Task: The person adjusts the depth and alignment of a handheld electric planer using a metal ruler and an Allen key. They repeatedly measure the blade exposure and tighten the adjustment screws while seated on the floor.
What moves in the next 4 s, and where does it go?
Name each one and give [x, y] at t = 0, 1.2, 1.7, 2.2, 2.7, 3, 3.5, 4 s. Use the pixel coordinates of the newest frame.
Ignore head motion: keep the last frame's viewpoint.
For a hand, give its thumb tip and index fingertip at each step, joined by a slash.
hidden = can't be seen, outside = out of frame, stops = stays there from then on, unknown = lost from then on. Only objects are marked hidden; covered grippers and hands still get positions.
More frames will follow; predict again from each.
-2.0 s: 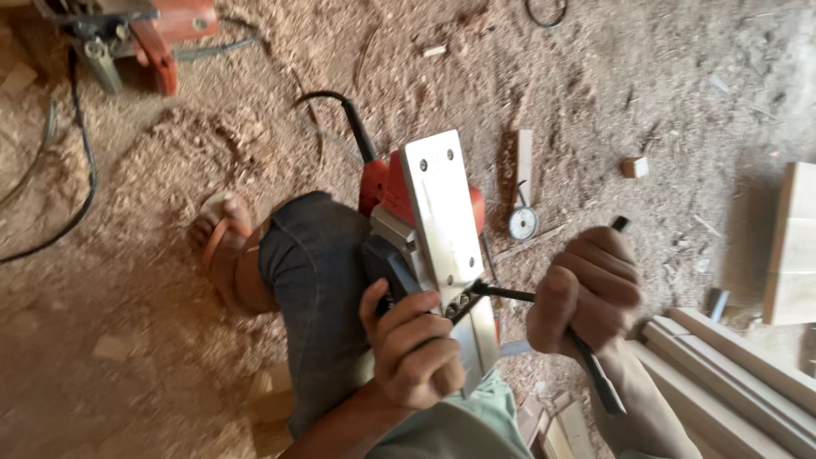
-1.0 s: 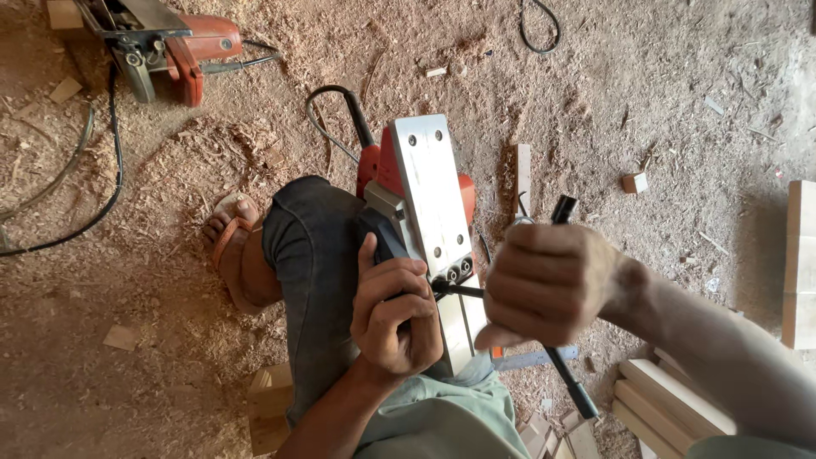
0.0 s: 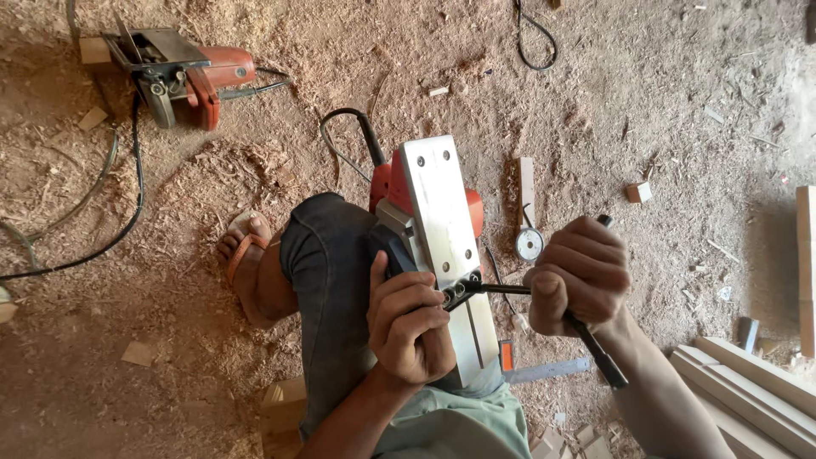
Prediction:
red electric planer: [436, 250] [432, 246] [441, 254] [454, 258] [453, 258] [450, 252] [440, 239] [453, 243]
black T-handle socket wrench: [561, 297] [535, 289] [628, 297] [611, 279] [567, 273] [553, 264] [555, 264] [567, 287]
left hand: [434, 301]/[438, 316] [438, 318]/[440, 320] [434, 308]/[427, 321] [432, 308]/[424, 321] [432, 320]/[418, 324] [432, 316]/[418, 323] [453, 311]/[453, 317] [445, 307]/[444, 316]
right hand: [551, 264]/[552, 296] [514, 257]/[532, 298] [677, 271]/[615, 296] [648, 246]/[601, 278] [542, 252]/[564, 277] [503, 243]/[541, 269] [544, 219]/[551, 272] [545, 259]/[562, 294]

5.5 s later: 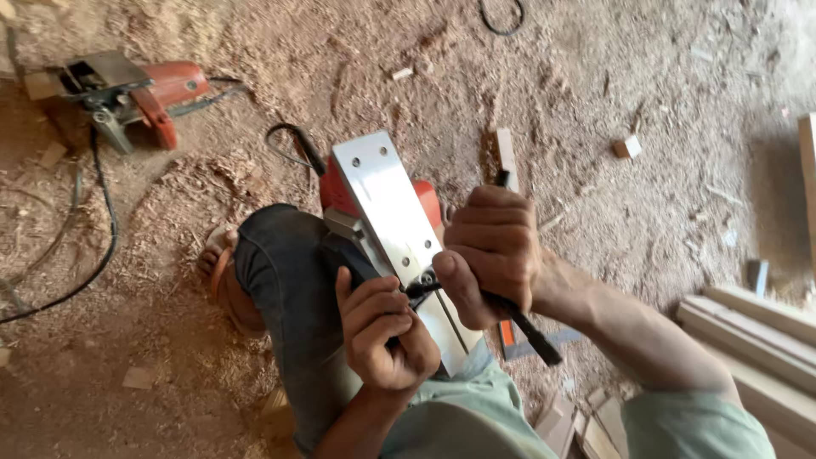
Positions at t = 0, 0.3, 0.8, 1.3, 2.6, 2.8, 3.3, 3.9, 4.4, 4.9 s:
red electric planer: [393, 247] [392, 243] [363, 257] [360, 223] [356, 198] stops
black T-handle socket wrench: [491, 274] [602, 204] [464, 181] hidden hidden hidden hidden hidden hidden hidden
left hand: [394, 306]/[394, 321] [392, 313]/[391, 318] [302, 287]/[277, 296] [293, 253]/[266, 236] [278, 238]/[277, 207] [281, 234]/[279, 206] [284, 229]/[285, 205] stops
right hand: [445, 247]/[477, 278] [630, 167]/[602, 190] [475, 172]/[468, 179] [394, 160]/[381, 154] [395, 142]/[379, 143] [395, 144]/[380, 144] [393, 142]/[378, 142] [393, 144]/[378, 144] [393, 142]/[377, 144] [388, 139]/[372, 140]

